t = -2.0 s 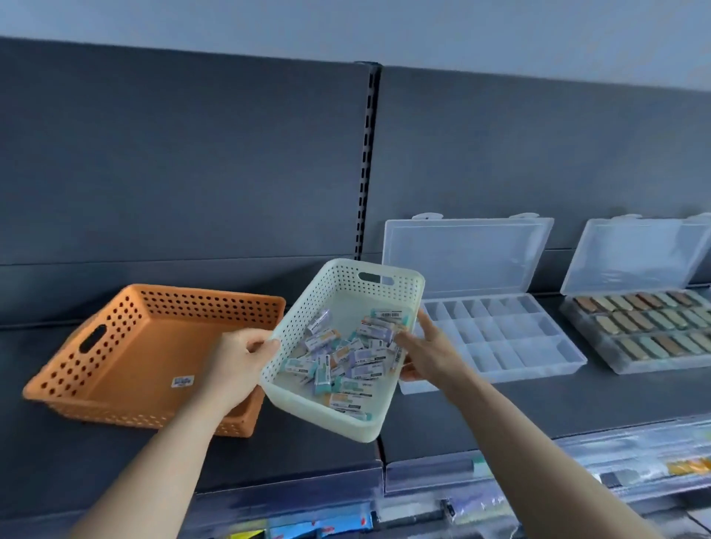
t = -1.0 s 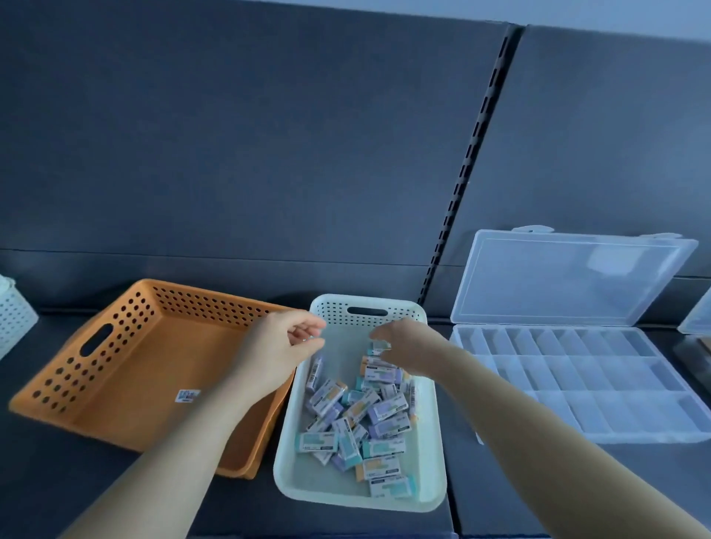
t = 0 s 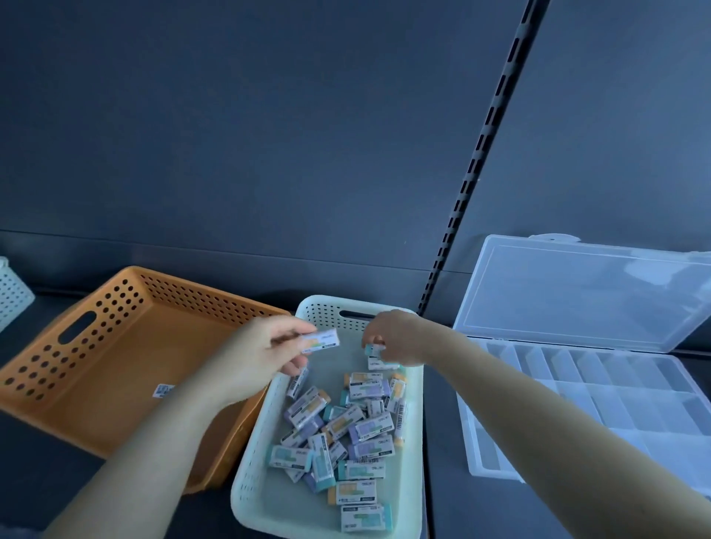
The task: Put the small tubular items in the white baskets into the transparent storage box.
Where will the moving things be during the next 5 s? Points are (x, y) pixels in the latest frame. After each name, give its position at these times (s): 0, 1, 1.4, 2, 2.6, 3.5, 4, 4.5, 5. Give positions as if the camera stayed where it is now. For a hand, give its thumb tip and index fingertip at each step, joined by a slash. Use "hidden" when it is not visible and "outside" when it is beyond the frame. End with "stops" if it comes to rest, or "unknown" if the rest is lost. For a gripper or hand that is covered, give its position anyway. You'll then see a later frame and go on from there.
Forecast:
purple eraser in white sleeve: hidden (356, 362) (458, 313) (496, 346) (479, 360) hidden hidden hidden hidden
teal eraser in white sleeve: (383, 362) (462, 347) (552, 356) (539, 349) (514, 366) (525, 366) (518, 362) (512, 359) (506, 355)
orange eraser in white sleeve: (319, 341) (393, 331) (426, 327) (474, 337) (466, 347) (521, 324) (547, 357) (538, 364) (542, 368)
teal eraser in white sleeve: (372, 350) (487, 371) (573, 382) (560, 332) (518, 346) (598, 332) (604, 351) (586, 352) (585, 352)
left hand: (305, 341)/(320, 330) (373, 375)/(365, 358) (450, 328)/(454, 319) (484, 342)/(491, 339) (473, 355)/(470, 358) (523, 331)/(529, 317) (541, 348)/(549, 333) (533, 361)/(539, 352) (522, 366)/(525, 340)
right hand: (388, 343)/(361, 341) (459, 337)/(453, 343) (545, 347)/(534, 344) (549, 343)/(541, 335) (512, 356)/(509, 351) (600, 346)/(577, 322) (610, 353)/(591, 341) (597, 347)/(585, 342) (588, 352)/(593, 347)

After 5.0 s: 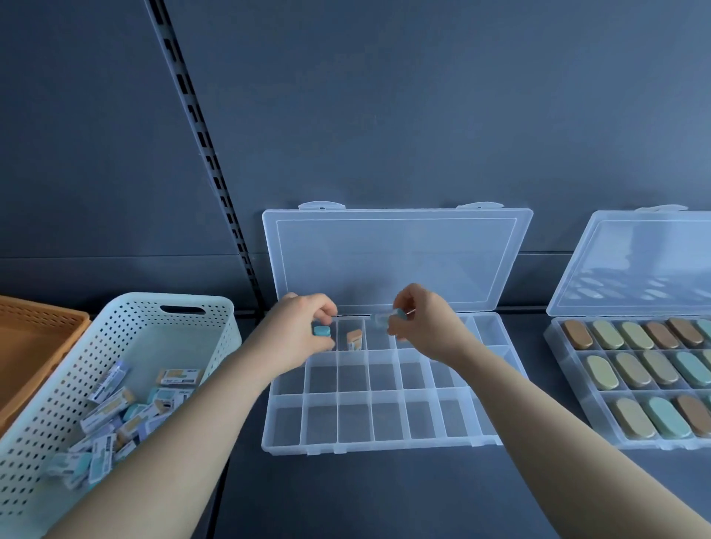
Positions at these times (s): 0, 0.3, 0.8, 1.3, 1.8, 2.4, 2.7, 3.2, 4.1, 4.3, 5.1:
teal eraser in white sleeve: (390, 318) (387, 308) (380, 327) (378, 336) stops
orange eraser in white sleeve: hidden hidden hidden hidden hidden hidden hidden hidden hidden (179, 349) (414, 334)
teal eraser in white sleeve: hidden hidden hidden hidden hidden hidden hidden (161, 383) (183, 366) (249, 344) (476, 310)
orange eraser in white sleeve: hidden hidden hidden hidden hidden (149, 412) (88, 376) (31, 363) (124, 359) (148, 319) (402, 320)
orange eraser in white sleeve: (178, 377) (178, 377) (178, 377) (178, 377) (178, 377) (178, 377) (172, 379) (184, 366) (209, 338) (287, 323) (507, 304)
left hand: (333, 340)/(336, 314) (291, 337)/(298, 315) (292, 338)/(302, 324) (364, 330)/(360, 330) (331, 327)/(329, 310) (143, 420)/(154, 403) (87, 380)/(96, 370) (73, 379)/(58, 376) (136, 387)/(130, 381) (187, 341)/(174, 337) (417, 324)/(412, 325)
right hand: (396, 318)/(398, 312) (385, 308)/(375, 306) (388, 325)/(375, 316) (381, 331)/(370, 322) (369, 324)/(362, 301) (166, 357)/(162, 345) (167, 374)/(174, 367) (157, 394)/(173, 387) (181, 350)/(186, 348) (258, 331)/(262, 327) (484, 303)/(488, 305)

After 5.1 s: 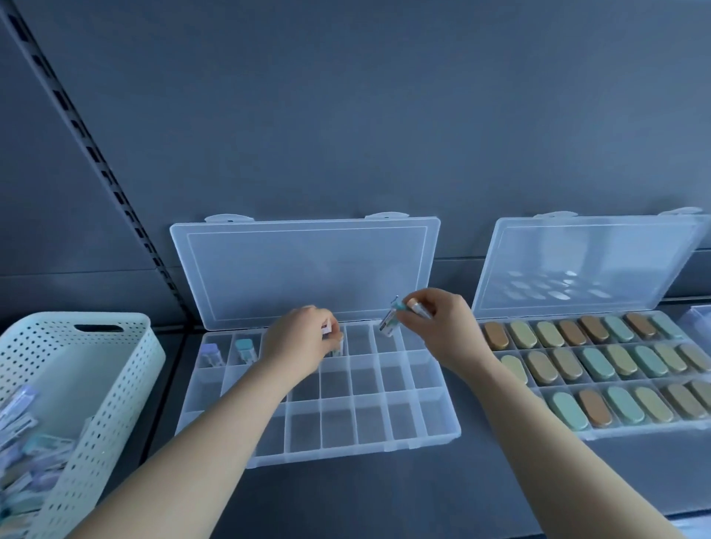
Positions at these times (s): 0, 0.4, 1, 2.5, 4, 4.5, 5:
teal eraser in white sleeve: (391, 317) (362, 329) (361, 340) stops
orange eraser in white sleeve: (325, 329) (319, 328) (311, 308) (384, 317) (386, 338) stops
orange eraser in white sleeve: (420, 309) (378, 318) (383, 330) (416, 332) (416, 337) stops
left hand: (340, 332)/(335, 334) (338, 339)/(329, 329) (304, 303)/(320, 308) (389, 317)/(387, 314) (399, 330)/(392, 320) (192, 364)/(192, 352) (29, 441)/(63, 411)
right hand: (399, 309)/(403, 311) (359, 320)/(363, 319) (365, 335)/(372, 336) (418, 322)/(418, 322) (418, 331)/(411, 322) (276, 338)/(271, 313) (62, 389)/(59, 370)

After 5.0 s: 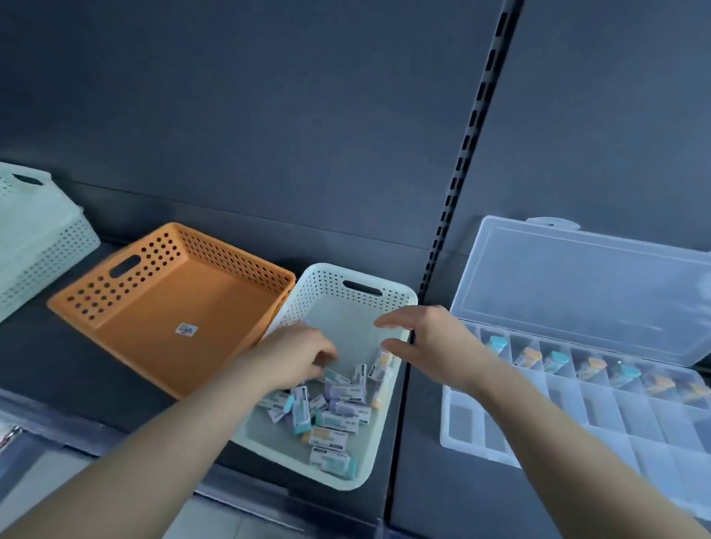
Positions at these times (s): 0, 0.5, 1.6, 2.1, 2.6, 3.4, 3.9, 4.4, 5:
purple eraser in white sleeve: hidden hidden (293, 345) (269, 333) (441, 341) (464, 372) stops
teal eraser in white sleeve: hidden hidden hidden hidden (508, 329) (508, 378) (498, 387) stops
teal eraser in white sleeve: (333, 377) (308, 340) (257, 338) (232, 340) (414, 329) (465, 356) (469, 325) (545, 362) (533, 388)
purple eraser in white sleeve: (360, 374) (357, 380) (326, 371) (321, 379) (559, 342) (534, 368) (532, 368) (613, 370) (594, 397)
left hand: (324, 369)/(339, 352) (297, 348)/(306, 339) (281, 352)/(275, 351) (256, 348)/(254, 348) (434, 340)/(435, 341) (473, 376)/(467, 367) (476, 324)/(473, 339) (537, 367)/(544, 358) (545, 389)/(549, 371)
right hand: (382, 340)/(372, 322) (352, 384)/(349, 371) (332, 374)/(313, 360) (304, 400)/(311, 377) (510, 337)/(504, 328) (515, 377)/(524, 376) (508, 383)/(519, 373) (611, 355)/(608, 353) (591, 386)/(598, 393)

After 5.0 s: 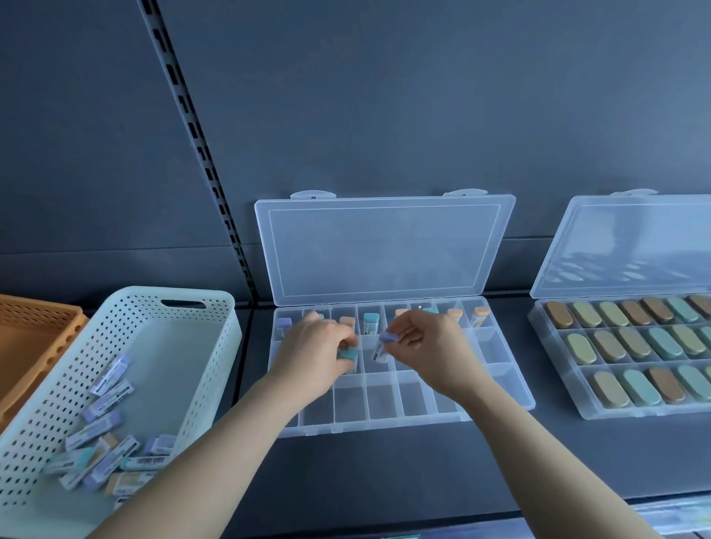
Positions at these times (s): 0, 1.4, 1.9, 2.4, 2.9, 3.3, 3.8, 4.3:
purple eraser in white sleeve: hidden (107, 465) (107, 465) (107, 465) (107, 465) (107, 461) (135, 351) (357, 313)
purple eraser in white sleeve: hidden hidden (66, 376) (66, 376) (92, 378) (76, 364) (166, 335) (438, 319)
purple eraser in white sleeve: (110, 374) (112, 367) (12, 384) outside (13, 405) (56, 383) (110, 355) (327, 324)
purple eraser in white sleeve: hidden hidden (71, 438) (115, 380) (132, 382) (149, 383) (237, 369) (486, 318)
left hand: (356, 352)/(359, 334) (120, 399)/(110, 400) (21, 384)/(19, 377) (31, 440)/(39, 414) (42, 433)/(53, 411) (93, 495)/(127, 438) (145, 347)/(144, 335) (360, 326)/(355, 315)
right hand: (385, 337)/(390, 342) (175, 351)/(168, 339) (113, 402)/(111, 391) (132, 382)/(122, 374) (122, 371)/(123, 366) (123, 360)/(136, 370) (223, 343)/(205, 341) (447, 313)/(448, 307)

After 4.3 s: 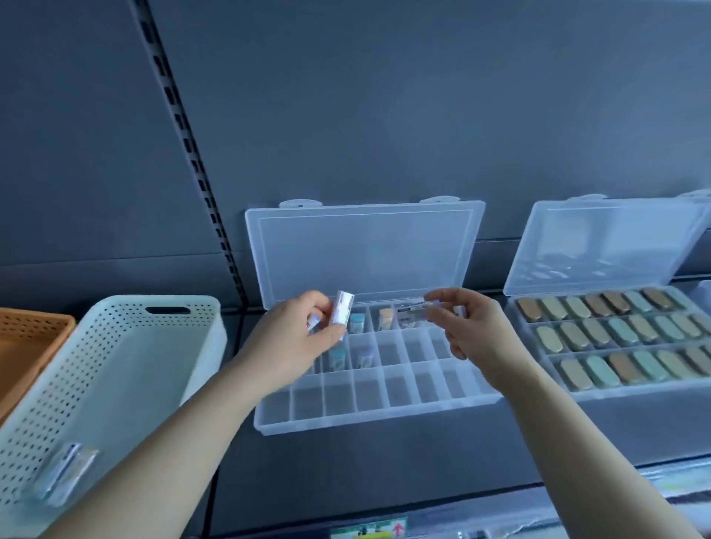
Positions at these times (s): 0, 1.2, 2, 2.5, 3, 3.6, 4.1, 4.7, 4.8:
purple eraser in white sleeve: (341, 310) (390, 350) stops
purple eraser in white sleeve: (414, 312) (430, 332) (419, 349) stops
purple eraser in white sleeve: (313, 322) hidden (361, 318) (423, 310) (442, 311) (444, 340) (444, 342) (437, 344) (436, 344)
purple eraser in white sleeve: (458, 311) (457, 323) (477, 319) (490, 316) (487, 320) (490, 316) (476, 337) (466, 340) (464, 341)
left hand: (344, 322)/(339, 313) (389, 335)/(392, 337) (384, 330)/(383, 311) (422, 303)/(430, 291) (439, 311)/(444, 289) (442, 339)/(448, 336) (455, 338)/(449, 329) (400, 335)/(388, 322) (341, 343)/(333, 329)
right hand: (423, 309)/(425, 303) (433, 322)/(436, 324) (414, 337)/(415, 337) (489, 309)/(467, 301) (486, 319)/(482, 307) (494, 315)/(482, 307) (479, 333)/(469, 328) (430, 325)/(417, 304) (386, 326)/(372, 306)

